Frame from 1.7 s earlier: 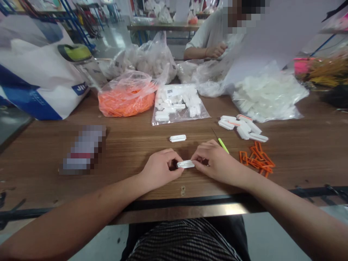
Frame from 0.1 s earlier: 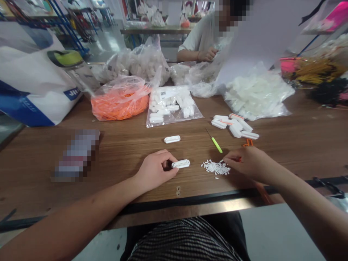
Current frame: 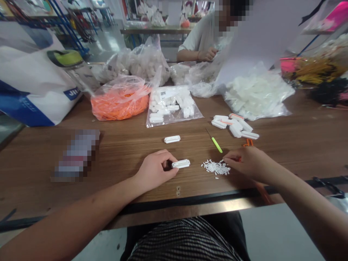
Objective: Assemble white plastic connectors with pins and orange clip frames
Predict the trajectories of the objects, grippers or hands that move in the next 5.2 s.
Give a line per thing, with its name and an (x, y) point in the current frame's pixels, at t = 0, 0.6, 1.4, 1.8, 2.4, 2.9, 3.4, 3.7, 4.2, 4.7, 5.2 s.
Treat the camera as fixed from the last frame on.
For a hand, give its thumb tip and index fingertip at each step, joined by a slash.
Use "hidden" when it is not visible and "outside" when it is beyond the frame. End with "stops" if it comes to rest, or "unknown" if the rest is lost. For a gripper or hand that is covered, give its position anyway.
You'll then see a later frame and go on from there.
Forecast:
small white pin: (221, 161) (221, 158) (188, 161) hidden hidden hidden hidden hidden hidden hidden hidden
small white pin: hidden hidden hidden hidden hidden hidden hidden (226, 160) (181, 163) hidden hidden
right hand: (227, 161)/(232, 168) (224, 157)/(225, 163) (192, 160)/(192, 164) (191, 160)/(191, 165) (192, 166)/(190, 166) (201, 161)/(197, 162) (228, 164)/(228, 169) (226, 160)/(227, 165) (185, 163)/(185, 167) (183, 168)/(184, 171) (229, 162)/(228, 168)

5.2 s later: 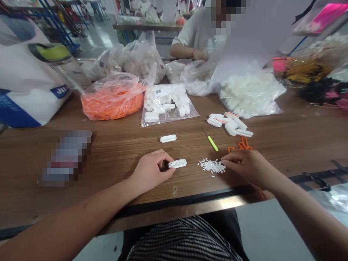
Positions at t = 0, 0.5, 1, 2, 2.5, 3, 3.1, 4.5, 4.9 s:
small white pin: hidden hidden (219, 160) (180, 162) hidden hidden hidden hidden hidden
right hand: (225, 161)/(224, 166) (222, 155)/(226, 163) (221, 159)/(227, 166) (184, 161)/(185, 166) (181, 162)/(183, 166) (183, 167)/(182, 169) (188, 166)/(182, 164) unknown

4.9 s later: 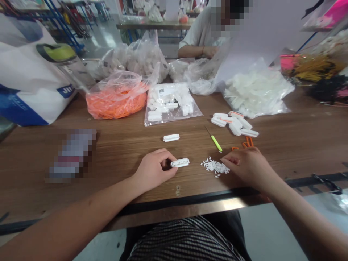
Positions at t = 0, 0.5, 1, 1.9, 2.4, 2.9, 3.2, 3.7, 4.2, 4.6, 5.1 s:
small white pin: (220, 160) (198, 160) (184, 162) hidden hidden hidden hidden hidden hidden hidden hidden
small white pin: hidden hidden hidden hidden hidden hidden hidden hidden (206, 160) (187, 160) hidden
right hand: (225, 160)/(230, 169) (202, 160)/(203, 166) (189, 161)/(189, 166) (191, 161)/(185, 165) (188, 162)/(192, 169) (188, 164)/(189, 168) (190, 163)/(190, 166) (212, 156)/(210, 161) (211, 158)/(212, 165) (190, 159)/(193, 164) (186, 162)/(188, 166)

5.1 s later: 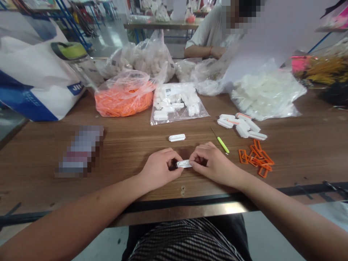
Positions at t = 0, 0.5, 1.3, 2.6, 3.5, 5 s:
right hand: (191, 162)/(193, 166) (203, 159)/(200, 162) (216, 156)/(217, 159) (231, 153)/(229, 158) (231, 155)/(239, 161) (227, 155)/(227, 159)

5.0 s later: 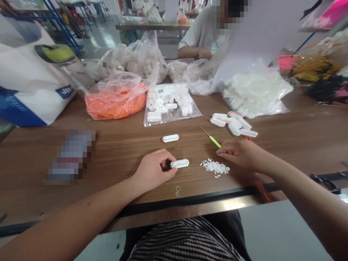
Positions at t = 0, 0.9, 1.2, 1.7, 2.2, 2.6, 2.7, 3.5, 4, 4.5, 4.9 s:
small white pin: (217, 153) (187, 161) hidden hidden hidden hidden hidden hidden hidden hidden hidden
small white pin: hidden hidden hidden hidden hidden hidden hidden hidden (208, 156) (208, 156) (200, 159)
right hand: (221, 153)/(220, 158) (192, 163)/(193, 166) (189, 161)/(191, 166) (190, 162)/(191, 166) (189, 162)/(191, 168) (191, 167)/(188, 170) (193, 165)/(189, 169) (213, 157)/(212, 162) (213, 156)/(214, 162) (214, 156)/(214, 162) (204, 159)/(205, 163)

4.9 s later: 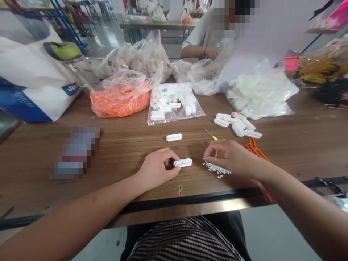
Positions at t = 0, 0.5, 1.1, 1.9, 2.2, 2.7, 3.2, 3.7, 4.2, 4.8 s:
small white pin: (203, 159) (187, 162) hidden hidden hidden hidden hidden hidden hidden hidden
small white pin: hidden hidden hidden hidden hidden (206, 152) (189, 161) hidden hidden hidden
right hand: (207, 158)/(208, 163) (191, 161)/(192, 166) (191, 161)/(192, 167) (214, 154)/(215, 160) (214, 154)/(217, 163) (211, 154)/(212, 160) (191, 160)/(192, 165) (195, 165)/(188, 163) (193, 167)/(185, 166) (222, 142)/(222, 145)

